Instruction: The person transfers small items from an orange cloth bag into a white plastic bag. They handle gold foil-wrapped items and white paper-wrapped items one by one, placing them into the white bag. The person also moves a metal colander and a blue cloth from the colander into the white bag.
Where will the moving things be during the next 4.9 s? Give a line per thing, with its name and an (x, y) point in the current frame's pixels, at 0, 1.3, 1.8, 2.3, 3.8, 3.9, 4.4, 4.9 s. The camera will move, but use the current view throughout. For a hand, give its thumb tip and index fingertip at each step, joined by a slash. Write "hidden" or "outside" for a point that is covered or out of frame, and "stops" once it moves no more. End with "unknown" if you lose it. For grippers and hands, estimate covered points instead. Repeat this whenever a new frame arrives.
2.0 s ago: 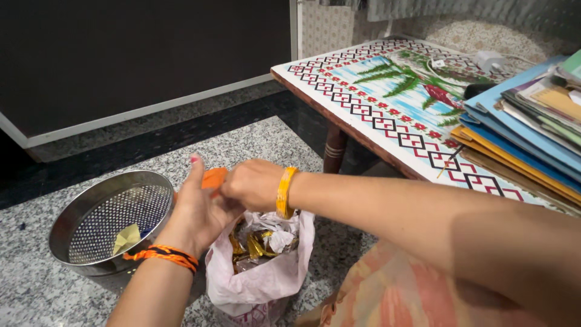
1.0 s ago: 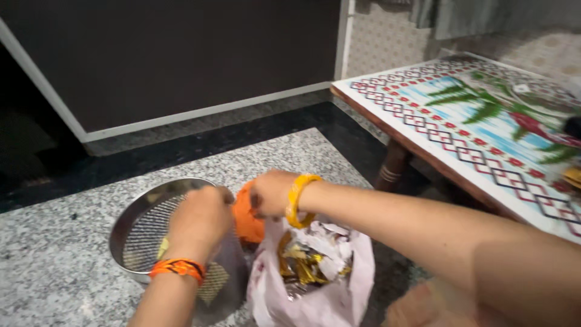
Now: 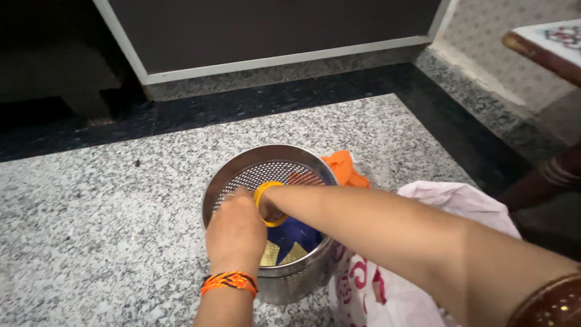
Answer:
crumpled yellow paper piece: hidden hidden (419, 219) (423, 220) (411, 254) (411, 254) hidden hidden
flat yellow paper piece: (271, 254) (271, 254) (271, 254) (271, 254) (271, 254) (271, 254) (271, 254) (284, 248)
left hand: (247, 205)/(245, 203) (401, 208)/(413, 204) (403, 212)/(403, 210) (400, 207)/(407, 200) (368, 227)/(361, 228) (369, 239)/(371, 225) (246, 212)/(248, 204) (257, 219)/(254, 222)
right hand: (271, 223)/(269, 218) (425, 234)/(429, 222) (431, 238)/(424, 211) (442, 233)/(439, 218) (420, 232)/(406, 222) (405, 214)/(396, 204) (283, 224)/(273, 220) (290, 235)/(286, 233)

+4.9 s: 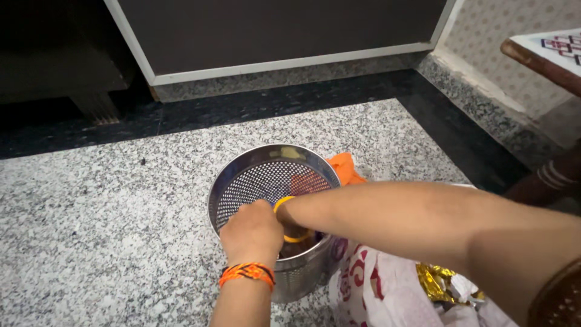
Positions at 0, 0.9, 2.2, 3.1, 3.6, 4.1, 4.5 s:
flat yellow paper piece: (288, 249) (341, 232) (449, 211) hidden hidden hidden hidden
left hand: (266, 219)/(263, 222) (325, 198)/(319, 185) (428, 214)/(427, 201) (384, 211)/(385, 208) (397, 207)/(399, 203) (384, 231)/(375, 210) (240, 313)/(237, 301)
right hand: (296, 236)/(293, 234) (338, 196)/(338, 180) (435, 211)/(436, 193) (434, 244)/(419, 224) (462, 228)/(464, 215) (403, 222)/(398, 182) (284, 317)/(275, 309)

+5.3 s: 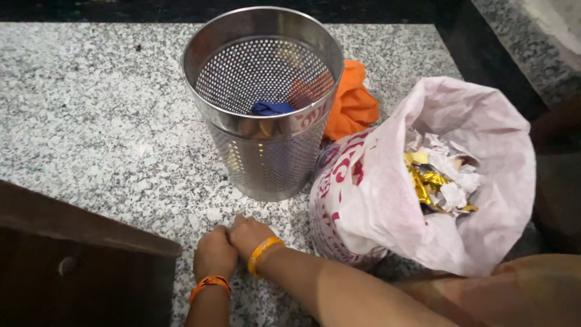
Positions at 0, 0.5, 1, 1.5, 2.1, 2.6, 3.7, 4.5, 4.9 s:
folded yellow paper piece: hidden hidden hidden hidden hidden hidden (313, 74) (465, 136) (453, 136)
left hand: (230, 238)/(229, 235) (251, 151)/(247, 146) (448, 89)/(440, 78) (241, 75)/(232, 64) (264, 100)/(265, 97) (264, 100)/(259, 93) (300, 67)/(290, 43) (443, 121)/(444, 126) (434, 130)/(433, 126)
right hand: (237, 238)/(234, 232) (263, 164)/(256, 156) (450, 140)/(435, 113) (334, 147)/(321, 121) (289, 109)/(274, 107) (281, 138)/(278, 136) (328, 69)/(312, 47) (484, 119)/(474, 109) (475, 150)/(469, 120)

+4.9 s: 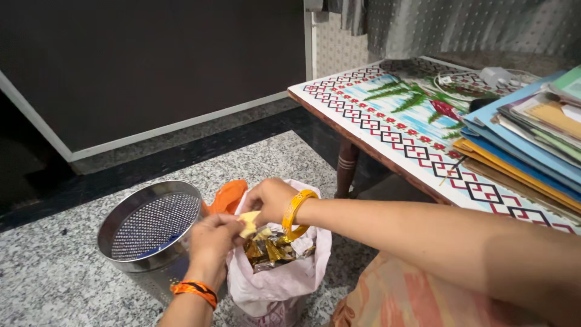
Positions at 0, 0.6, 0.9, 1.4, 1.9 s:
folded yellow paper piece: (248, 223) (244, 201) (247, 204) (242, 209) hidden
left hand: (241, 223)/(241, 221) (235, 207)/(243, 204) (242, 210)/(240, 207) (242, 210)/(236, 210) (246, 215)/(231, 203)
right hand: (256, 226)/(247, 214) (247, 200)/(245, 197) (249, 204)/(248, 198) (247, 206)/(244, 201) (252, 210)/(251, 204)

